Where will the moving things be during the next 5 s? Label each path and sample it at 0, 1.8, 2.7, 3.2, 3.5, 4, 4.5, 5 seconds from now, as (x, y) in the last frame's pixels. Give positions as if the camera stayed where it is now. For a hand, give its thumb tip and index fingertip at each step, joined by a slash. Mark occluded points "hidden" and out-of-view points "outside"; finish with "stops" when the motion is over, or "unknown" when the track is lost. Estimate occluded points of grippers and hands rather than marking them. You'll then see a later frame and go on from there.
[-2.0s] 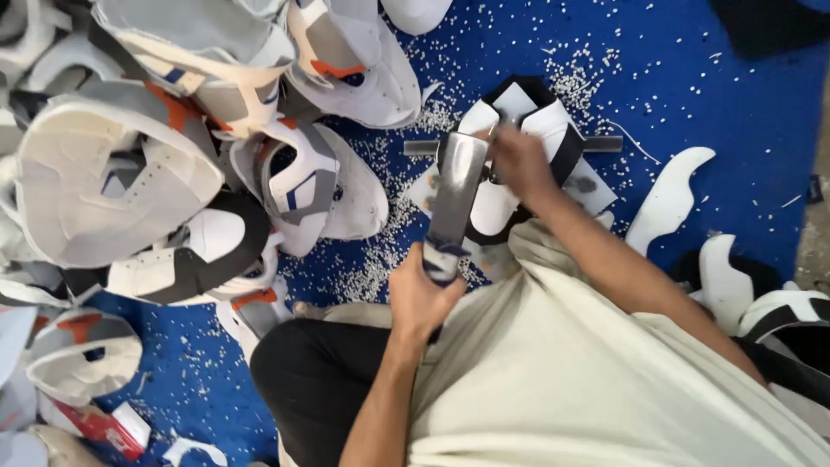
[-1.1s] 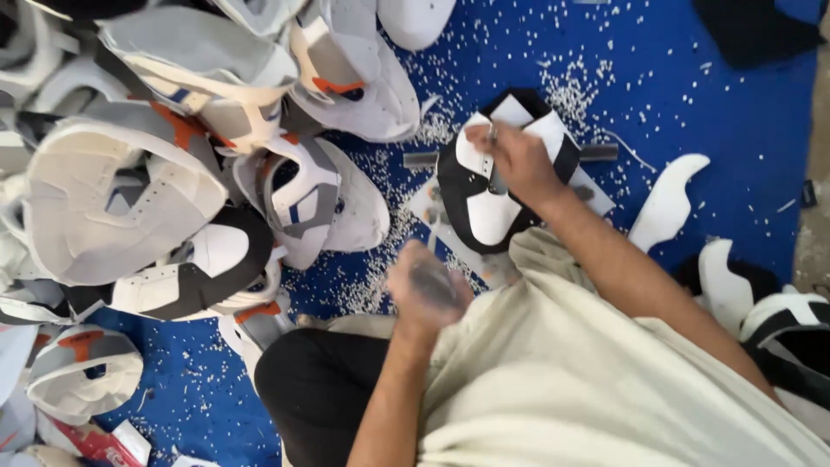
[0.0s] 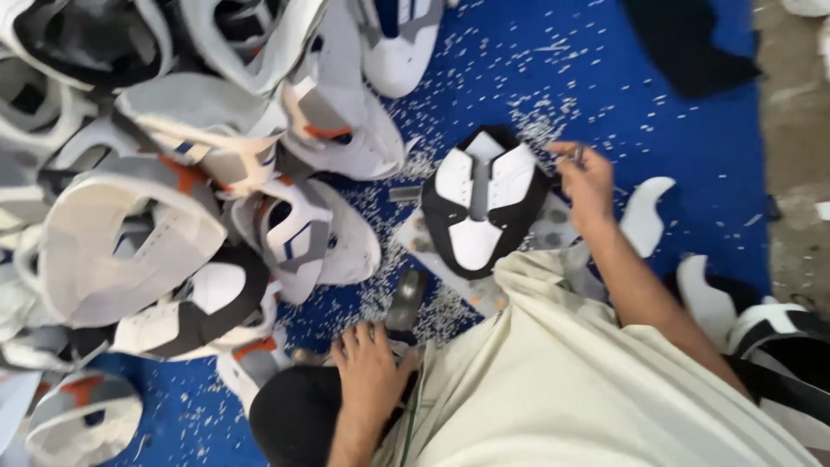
flat metal striking bar with wrapped handle: (402, 318) hidden (585, 224) hidden hidden hidden hidden hidden
small metal hole punch: (575, 156) (592, 170) hidden hidden hidden hidden hidden hidden
black shoe upper with cream stitched lining: hidden hidden hidden hidden hidden outside outside (776, 16)
left hand: (409, 348)/(376, 318) outside (528, 189)/(581, 159) unknown
right hand: (562, 159)/(556, 149) (601, 174)/(596, 164) (586, 160)/(586, 152) (582, 174)/(584, 164) (567, 174)/(570, 165) (595, 151)/(600, 141) (595, 190)/(622, 167) (641, 192)/(636, 167)

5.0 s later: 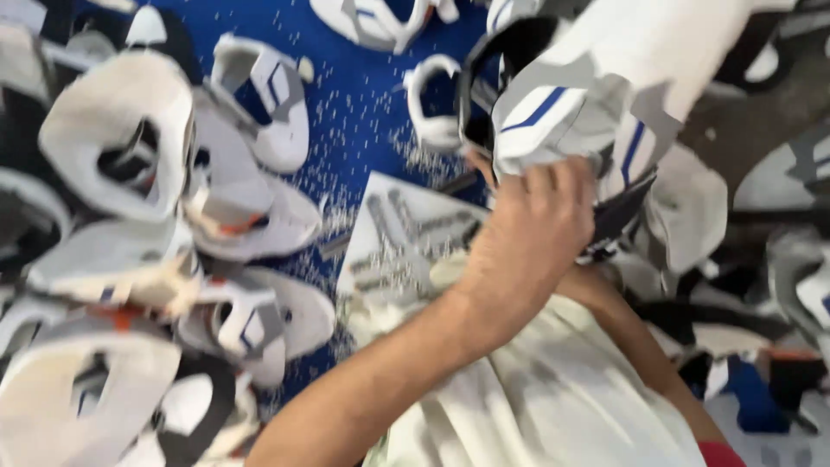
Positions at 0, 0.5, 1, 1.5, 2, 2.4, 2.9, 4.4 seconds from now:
flat metal striking bar with wrapped handle: hidden (496, 309) (405, 389) (413, 391) stops
small metal hole punch: hidden (528, 173) (475, 221) (475, 222) (512, 234) (359, 90) hidden (479, 278)
white square cutting board: (409, 244) (409, 244) (409, 244) (428, 278) (443, 268) (436, 268) (431, 272) (392, 290)
long thin metal strip: (399, 214) (399, 214) (399, 214) (416, 249) (437, 238) (431, 238) (427, 242) (414, 243)
white and grey shoe upper with blue stripes: (438, 104) (438, 104) (438, 104) (438, 104) (438, 104) (438, 104) (438, 104) (428, 288)
white and grey shoe upper with blue stripes: (376, 19) (376, 19) (376, 19) (376, 19) (376, 19) (376, 19) (436, 103) (392, 163)
black shoe upper with cream stitched lining: (506, 78) (539, 173) stops
bunch of white, grey and black shoe uppers: (603, 117) (686, 181) hidden hidden hidden hidden hidden hidden
left hand: (554, 213)/(562, 161) (470, 457)/(457, 385) outside/(378, 459) (386, 310)/(340, 294) (405, 276)/(375, 255) (400, 276)/(374, 260) (398, 277)/(371, 258) (405, 315)/(412, 308)
right hand: (512, 220)/(501, 199) (543, 161)/(523, 149) (484, 213)/(470, 214) (467, 244)/(481, 219) (502, 246)/(514, 231) (354, 109)/(353, 89) (459, 127)/(475, 119) (471, 278)/(455, 266)

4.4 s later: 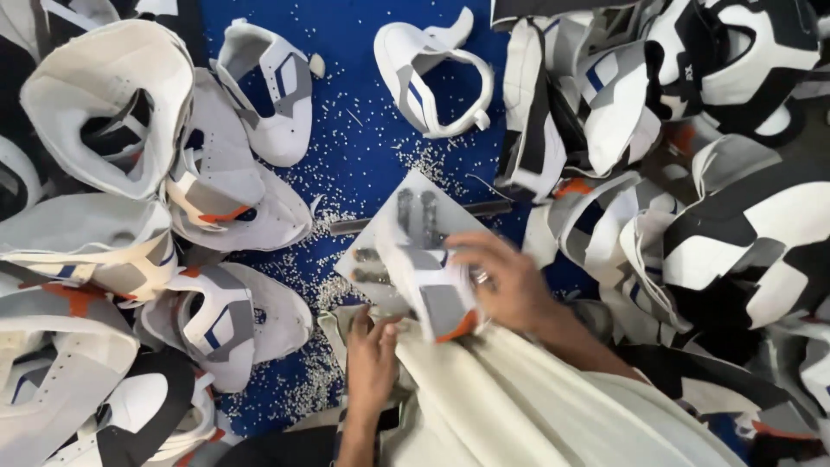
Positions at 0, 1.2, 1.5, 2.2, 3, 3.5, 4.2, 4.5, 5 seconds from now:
flat metal striking bar with wrapped handle: (376, 409) (376, 409) (376, 409) (375, 402) (374, 391) (368, 397) (358, 408) (358, 408) (329, 421)
small metal hole punch: (479, 276) hidden hidden hidden (473, 237) (432, 245) (475, 311) (449, 328) (454, 314)
white and grey shoe upper with blue stripes: (431, 276) (398, 293) (389, 222) (418, 227) (409, 240) stops
left hand: (387, 317)/(394, 311) (377, 320)/(378, 290) (360, 235)/(357, 199) (403, 290)/(426, 268) (382, 406)/(354, 379) (390, 440)/(344, 402) (525, 426)/(522, 386) (419, 377)/(414, 343) (369, 466)/(336, 411)
right hand: (469, 277)/(456, 261) (449, 313)/(417, 264) (412, 211)/(402, 184) (463, 275)/(440, 253) (467, 234)/(453, 226) (425, 248)/(422, 249) (474, 318)/(471, 325) (458, 333)/(437, 334) (498, 380)/(481, 389)

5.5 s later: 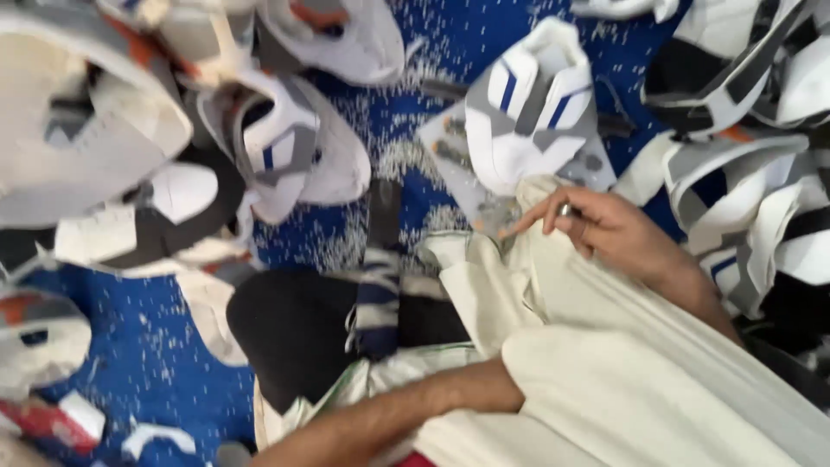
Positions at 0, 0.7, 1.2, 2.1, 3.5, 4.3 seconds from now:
flat metal striking bar with wrapped handle: (381, 253) (381, 253) (403, 250) (410, 273) (447, 220) (459, 208)
small metal hole punch: (565, 210) (510, 259) (526, 220) (627, 171) (546, 117) (544, 116)
white square cutting board: (512, 162) (512, 162) (512, 162) (527, 169) (559, 138) (559, 138)
long thin metal strip: (525, 108) (525, 108) (525, 108) (533, 118) (548, 105) (548, 105)
left hand: (543, 412)/(576, 368) (556, 394)/(576, 381) (424, 306)/(418, 258) (461, 141)/(449, 115) (460, 272)/(425, 196) (488, 252)/(454, 236)
right hand: (559, 240)/(534, 241) (505, 267)/(499, 268) (518, 228)/(510, 236) (586, 169)/(608, 165) (533, 123)/(537, 124) (539, 111)/(531, 115)

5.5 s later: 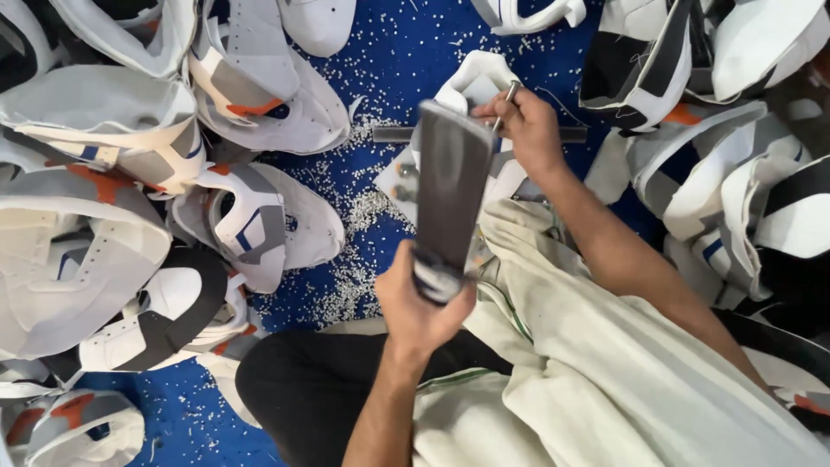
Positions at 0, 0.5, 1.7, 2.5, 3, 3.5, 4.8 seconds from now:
flat metal striking bar with wrapped handle: (445, 233) (451, 229) (411, 249) (422, 236) (409, 292) (397, 325) (422, 219)
small metal hole punch: (504, 106) (509, 98) (505, 96) (467, 124) (454, 140) (458, 125) (463, 96)
left hand: (472, 275)/(436, 264) (468, 272)/(436, 260) (438, 286)/(417, 279) (445, 274)/(421, 266) (436, 275)/(415, 272) (437, 284)/(405, 272) (445, 256)/(418, 251)
right hand: (501, 101)/(492, 109) (506, 88)/(496, 99) (501, 88)/(499, 84) (457, 130)/(451, 135) (450, 147)/(448, 149) (450, 127)/(445, 129) (459, 85)/(449, 93)

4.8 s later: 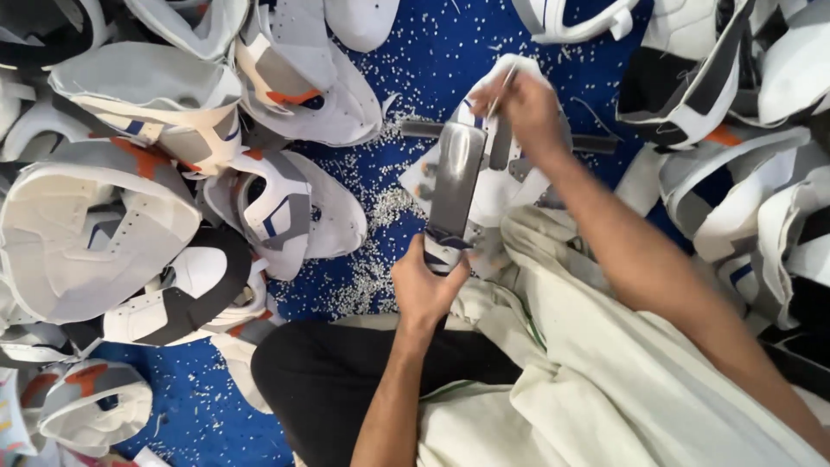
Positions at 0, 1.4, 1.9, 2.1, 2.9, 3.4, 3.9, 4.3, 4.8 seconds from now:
flat metal striking bar with wrapped handle: (450, 214) (411, 277) (411, 277) (411, 277) (411, 277) (411, 277) (426, 281) (425, 237) (468, 214)
small metal hole punch: (499, 95) (561, 52) hidden hidden hidden (570, 122) (515, 142) (507, 152) (532, 128)
white and grey shoe upper with blue stripes: (506, 139) (88, 19) hidden hidden hidden hidden hidden hidden hidden
white and grey shoe upper with blue stripes: (573, 18) outside (479, 182) (476, 208) (506, 128) (504, 131) (508, 138) stops
left hand: (468, 253)/(442, 247) (285, 120)/(232, 113) (423, 212)/(357, 165) (436, 209)/(429, 185) (477, 200)/(494, 179) (481, 242)/(495, 213) (424, 326)/(393, 276) (447, 331)/(398, 265) (470, 269)/(445, 257)
right hand: (496, 84)/(486, 91) (538, 53)/(546, 14) (564, 161)/(562, 155) (554, 160)/(542, 157) (551, 203)/(524, 151) (548, 140)/(537, 129) (507, 143)/(503, 143) (502, 165)/(501, 163) (521, 132)/(517, 134)

